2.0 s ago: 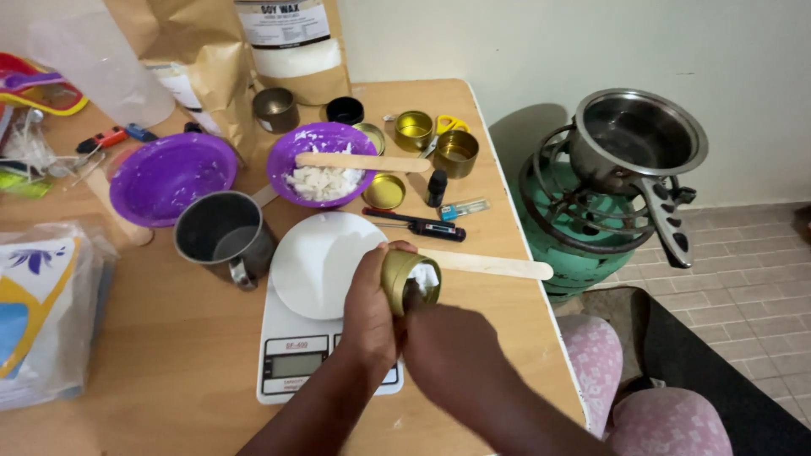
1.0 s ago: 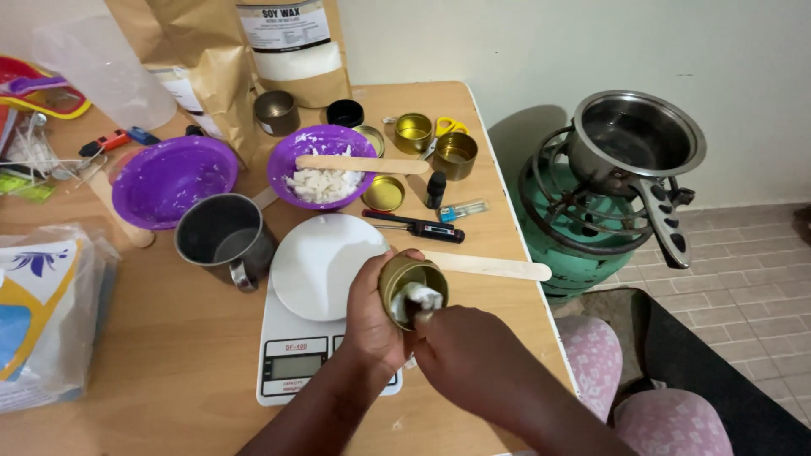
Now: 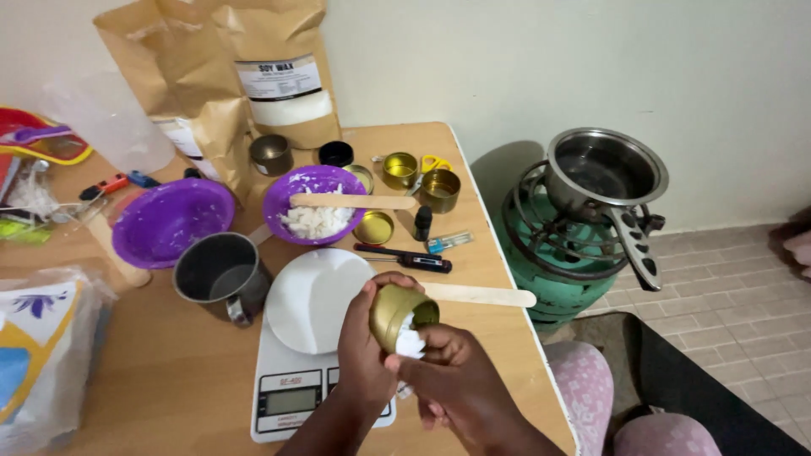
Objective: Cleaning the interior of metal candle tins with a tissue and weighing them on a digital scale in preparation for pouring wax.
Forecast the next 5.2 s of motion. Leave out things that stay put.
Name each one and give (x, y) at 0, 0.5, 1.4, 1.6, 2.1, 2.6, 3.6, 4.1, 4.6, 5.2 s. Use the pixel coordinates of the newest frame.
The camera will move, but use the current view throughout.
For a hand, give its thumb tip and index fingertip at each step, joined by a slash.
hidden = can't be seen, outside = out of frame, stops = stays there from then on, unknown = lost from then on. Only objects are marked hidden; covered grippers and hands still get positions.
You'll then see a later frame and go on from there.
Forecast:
gold metal candle tin: (403, 318) (443, 325) (448, 273) (450, 298) (438, 275) (423, 267) (469, 241) stops
white tissue: (409, 339) (480, 300) (424, 287) (454, 270) (450, 318) (438, 315) (480, 324) (467, 324) (467, 371) (466, 323)
left hand: (371, 284)/(404, 288) (417, 296)/(426, 281) (413, 312)/(410, 326) (441, 317)/(440, 330) (423, 312)/(450, 301) (409, 310)/(435, 288) (464, 369)/(461, 357) (447, 312)/(452, 306) (374, 267)/(383, 265) (378, 387)/(394, 361)
right hand: (386, 362)/(401, 370) (483, 322)/(466, 316) (417, 332)/(422, 308) (472, 273)/(462, 276) (464, 292)/(462, 308) (473, 290)/(461, 308) (473, 234)/(480, 249) (470, 330)/(452, 302) (458, 384)/(456, 370) (404, 406)/(394, 382)

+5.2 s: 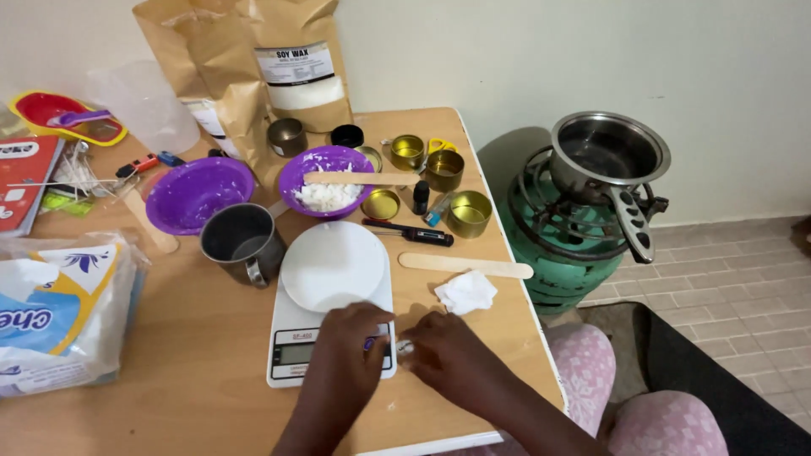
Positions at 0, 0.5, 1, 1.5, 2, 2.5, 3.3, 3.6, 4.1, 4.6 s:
small white paper scrap: (404, 347) (392, 349) (409, 347) (392, 339) (369, 349) hidden hidden hidden hidden hidden
plastic pack of tissues: (63, 313) (63, 313) (63, 313) (63, 313) (63, 313) (63, 313) (34, 310) stops
left hand: (379, 343)/(394, 320) (398, 356)/(403, 344) (405, 366)/(403, 343) (400, 348)/(390, 325) (372, 357)/(374, 337) (152, 368)/(158, 343) outside outside (140, 198)/(131, 185) (211, 304)/(223, 304)
right hand: (404, 364)/(395, 343) (405, 358)/(407, 356) (418, 346)/(411, 348) (411, 347)/(397, 334) (385, 346)/(378, 351) (315, 410)/(310, 362) (287, 431)/(283, 437) (288, 430)/(279, 439) (300, 430)/(289, 440) (361, 394)/(356, 358)

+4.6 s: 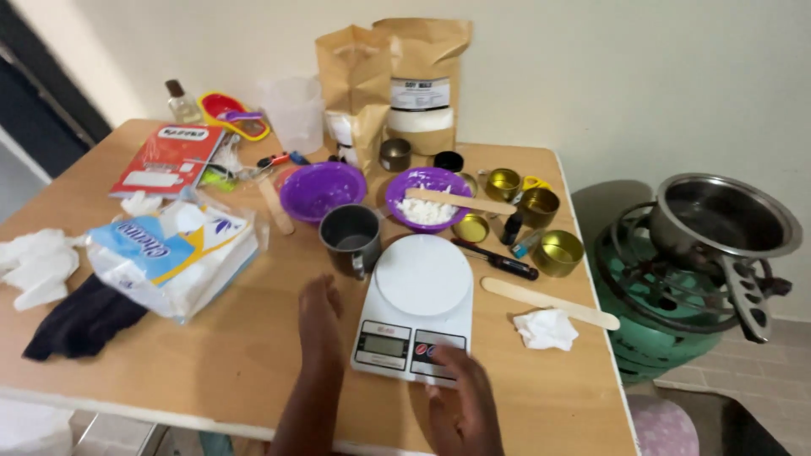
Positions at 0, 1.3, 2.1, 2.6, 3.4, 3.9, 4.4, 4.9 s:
white digital kitchen scale: (418, 308) (464, 328) (462, 325) (463, 326) (470, 317) (478, 324) stops
purple plastic bowl with wax specks: (323, 191) (323, 191) (323, 191) (323, 191) (323, 191) (323, 191) (319, 188) (307, 127)
left hand: (322, 278)/(330, 281) (442, 249)/(449, 245) (424, 236)/(439, 249) (423, 235)/(438, 249) (430, 238)/(443, 237) (302, 194)/(250, 187) (284, 209)/(265, 207) (265, 140)/(265, 140)
right hand: (435, 387)/(437, 353) (516, 380)/(514, 354) (472, 372)/(474, 380) (486, 411)/(516, 350) (501, 405)/(531, 346) (520, 393)/(535, 347) (526, 392)/(530, 356) (532, 385)/(537, 355)

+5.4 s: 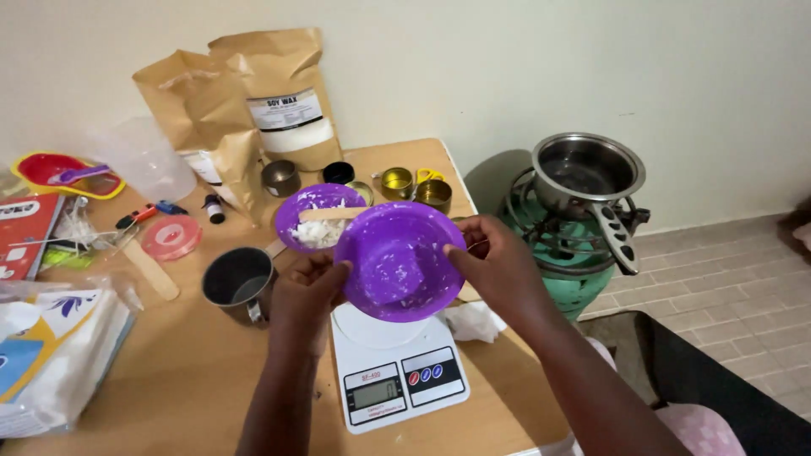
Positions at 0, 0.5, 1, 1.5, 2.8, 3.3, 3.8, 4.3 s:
purple plastic bowl with wax specks: (400, 260) (387, 271) (384, 270) (314, 220) (46, 202) (150, 220) stops
left hand: (354, 265)/(346, 259) (341, 272)/(327, 264) (335, 271)/(331, 269) (265, 239)/(263, 255) (59, 239)/(43, 262) (108, 241)/(104, 235) (144, 223)/(128, 244) (284, 279)/(305, 247)
right hand: (444, 252)/(454, 232) (426, 255)/(443, 250) (421, 254)/(436, 247) (447, 239)/(449, 255) (492, 359)/(481, 363) (485, 362)/(475, 371) (483, 374)/(494, 397) (487, 369)/(483, 363)

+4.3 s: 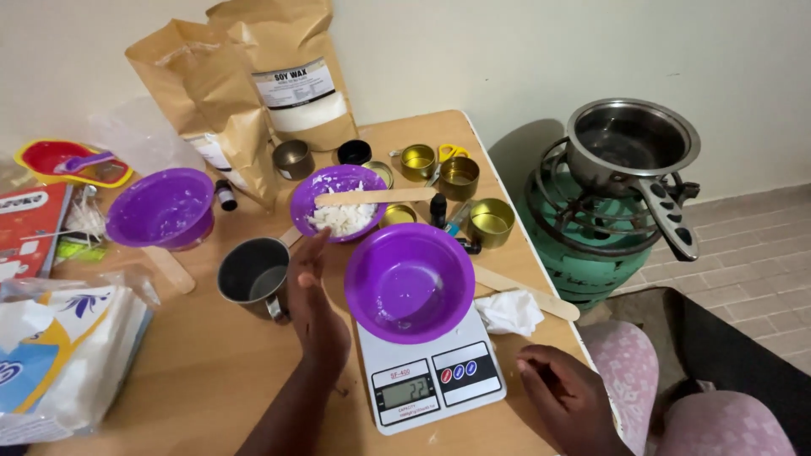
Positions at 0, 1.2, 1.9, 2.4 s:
left hand: (304, 280)/(324, 240) (319, 249)/(375, 241) (325, 252)/(374, 275) (318, 254)/(374, 235)
right hand: (523, 367)/(519, 360) (481, 379)/(470, 364) (473, 383)/(467, 371) (472, 391)/(459, 378)

